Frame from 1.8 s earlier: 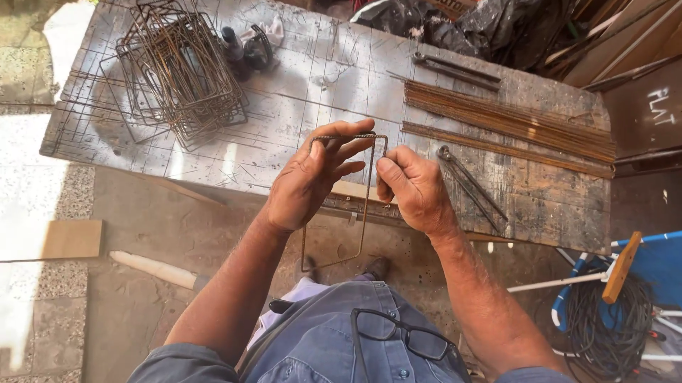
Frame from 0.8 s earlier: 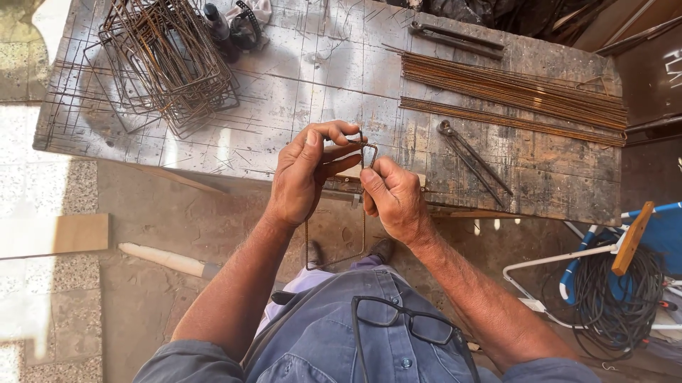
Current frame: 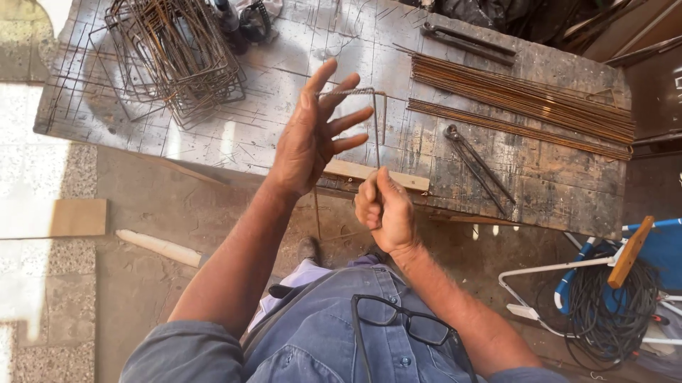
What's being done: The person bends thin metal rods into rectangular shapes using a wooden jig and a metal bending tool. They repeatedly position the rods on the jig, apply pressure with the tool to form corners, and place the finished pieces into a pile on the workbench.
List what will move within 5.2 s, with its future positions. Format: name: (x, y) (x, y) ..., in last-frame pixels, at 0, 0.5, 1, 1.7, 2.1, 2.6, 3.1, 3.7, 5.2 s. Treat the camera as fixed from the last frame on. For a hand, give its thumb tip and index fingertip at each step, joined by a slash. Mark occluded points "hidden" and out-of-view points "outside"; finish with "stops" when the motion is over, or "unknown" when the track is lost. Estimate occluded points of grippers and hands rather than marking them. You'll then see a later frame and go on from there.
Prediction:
rectangular bent wire frame: (347, 165) (370, 137) (368, 136) (200, 90) (159, 32) hidden hidden hidden hidden
long-handled metal pincers: (477, 165) (477, 165) (477, 165) (477, 165) (477, 165) (477, 165) (465, 171) (460, 167) (472, 233)
left hand: (305, 95)/(331, 64) (335, 132)/(333, 170) (333, 132)/(334, 169) (201, 111)/(213, 117) (173, 46)/(148, 53) (381, 124)/(380, 117) (412, 114)/(412, 106) (421, 119)/(422, 114) (219, 154)/(186, 169)
right hand: (383, 169)/(371, 196) (406, 148)/(400, 181) (411, 146)/(402, 177) (385, 214)/(382, 215) (418, 241)/(413, 245) (490, 223)/(513, 203) (489, 216)/(499, 200) (469, 219)/(467, 212) (464, 251)/(454, 260)

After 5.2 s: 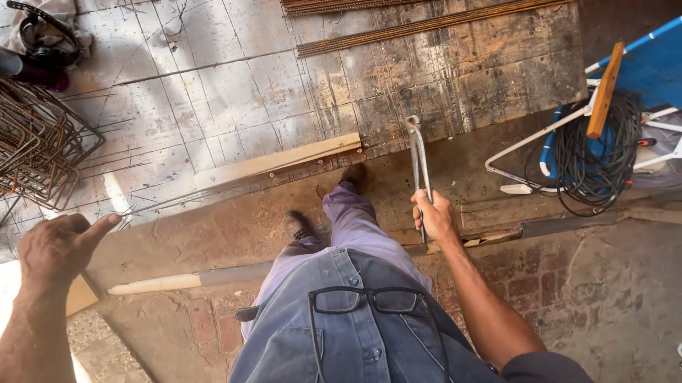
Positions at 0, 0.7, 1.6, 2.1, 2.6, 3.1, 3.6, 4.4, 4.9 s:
long-handled metal pincers: (420, 170) (391, 186) (415, 186) (415, 166) (425, 151) (435, 151) (418, 151) (397, 185) (353, 209)
thin rusty metal rod: (197, 196) (202, 192) (217, 190) (224, 184) (228, 181) (236, 175) (234, 175) (225, 182) (219, 187)
left hand: (116, 214)/(93, 244) (86, 218)/(46, 227) (272, 183)/(256, 160) (280, 177)/(260, 155) (289, 171)/(264, 151) (293, 161)/(265, 153) (291, 160)/(264, 152) (283, 173)/(263, 154) (284, 168)/(262, 153)
right hand: (420, 191)/(414, 202) (394, 201)/(388, 211) (429, 204)/(418, 198) (439, 169)/(422, 175) (448, 149)/(440, 164) (461, 153)/(444, 167) (443, 151)/(434, 170) (413, 227)/(412, 226) (328, 240)/(330, 240)

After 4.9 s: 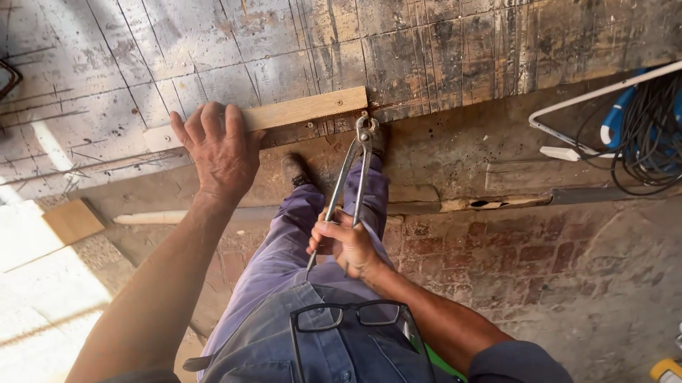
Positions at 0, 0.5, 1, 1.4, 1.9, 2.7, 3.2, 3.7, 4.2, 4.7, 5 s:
long-handled metal pincers: (350, 186) (326, 182) (344, 187) (374, 189) (400, 135) (412, 94) (419, 46) (431, 50) (448, 141) (438, 133) (439, 132)
thin rusty metal rod: (176, 153) (170, 152) (172, 153) (157, 161) (258, 57) (372, 152) (391, 107) (403, 105) (414, 102) (405, 105) (406, 106)
left hand: (265, 129)/(232, 108) (264, 130)/(234, 109) (267, 135)/(235, 111) (258, 137)/(259, 130) (239, 96)/(268, 103) (185, 172)/(213, 167) (242, 141)/(252, 146) (251, 141)/(264, 157) (248, 143)/(262, 161) stops
right hand: (315, 223)/(319, 221) (284, 204)/(287, 204) (325, 209)/(316, 214) (367, 218)/(348, 227) (382, 187)/(377, 182) (418, 146)/(421, 136) (429, 99)/(431, 88) (435, 101)/(437, 89) (471, 152)/(454, 152) (469, 138)/(451, 146) (464, 140)/(472, 165)

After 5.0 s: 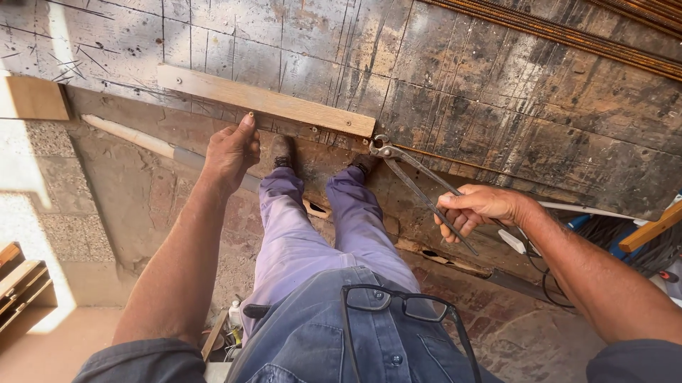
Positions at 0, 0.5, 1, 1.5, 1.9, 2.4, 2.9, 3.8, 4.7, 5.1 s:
long-handled metal pincers: (422, 183) (373, 226) (423, 204) (426, 182) (428, 180) (420, 185) (381, 209) (324, 197) (320, 196) (343, 220)
thin rusty metal rod: (405, 149) (407, 151) (411, 146) (406, 144) (408, 144) (404, 152) (389, 168) (357, 177) stops
right hand: (439, 200)/(436, 224) (378, 258)/(382, 261) (440, 228)/(421, 218) (452, 200)/(428, 197) (459, 200)/(438, 207) (443, 225)/(444, 235) (367, 259)/(368, 260) (280, 221)/(275, 230) (281, 218)/(273, 218) (310, 253)/(299, 230)

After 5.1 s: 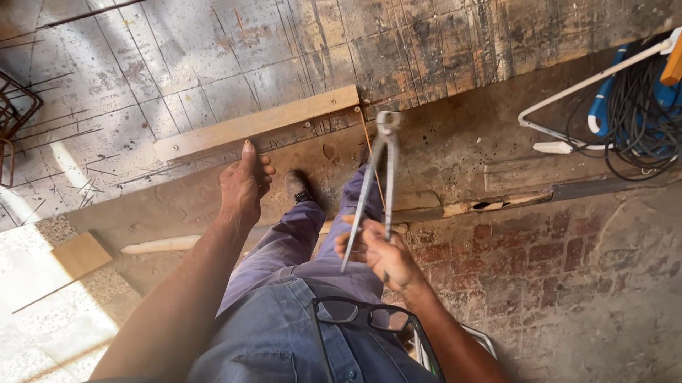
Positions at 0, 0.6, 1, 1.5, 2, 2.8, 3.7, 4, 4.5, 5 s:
long-handled metal pincers: (377, 186) (363, 185) (360, 183) (351, 182) (346, 182) (383, 175) (436, 95) (357, 79) (369, 52) (446, 111)
thin rusty metal rod: (369, 144) (366, 146) (367, 147) (365, 148) (363, 150) (370, 145) (390, 146) (349, 129) (357, 112) (357, 111)
left hand: (250, 143)/(268, 160) (250, 142)/(268, 160) (251, 142)/(268, 160) (252, 141)/(268, 159) (251, 142)/(267, 160) (251, 143)/(268, 160) (266, 228)/(306, 218) (297, 151)/(320, 156) (307, 134)/(328, 143) (308, 133)/(331, 144)
right hand: (364, 231)/(344, 219) (368, 219)/(348, 205) (361, 211)/(332, 225) (330, 218)/(326, 229) (321, 215)/(317, 226) (370, 227)/(360, 227) (447, 171)/(448, 167) (403, 122)/(404, 115) (408, 92)/(410, 87) (479, 132)/(465, 133)

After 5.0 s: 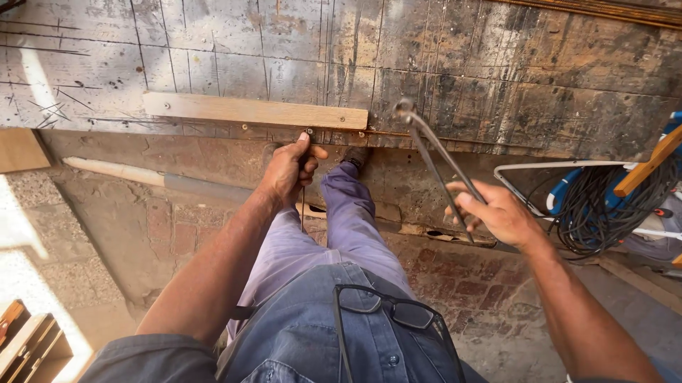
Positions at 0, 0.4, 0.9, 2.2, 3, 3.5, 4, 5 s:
long-handled metal pincers: (439, 165) (423, 176) (425, 168) (390, 193) (340, 198) (330, 192) (324, 189) (389, 209)
right hand: (459, 197)/(448, 189) (456, 198)/(435, 196) (462, 182)/(440, 187) (392, 250)/(393, 248) (303, 240)/(304, 241) (287, 230)/(289, 228) (278, 224)/(281, 224) (360, 247)/(361, 244)

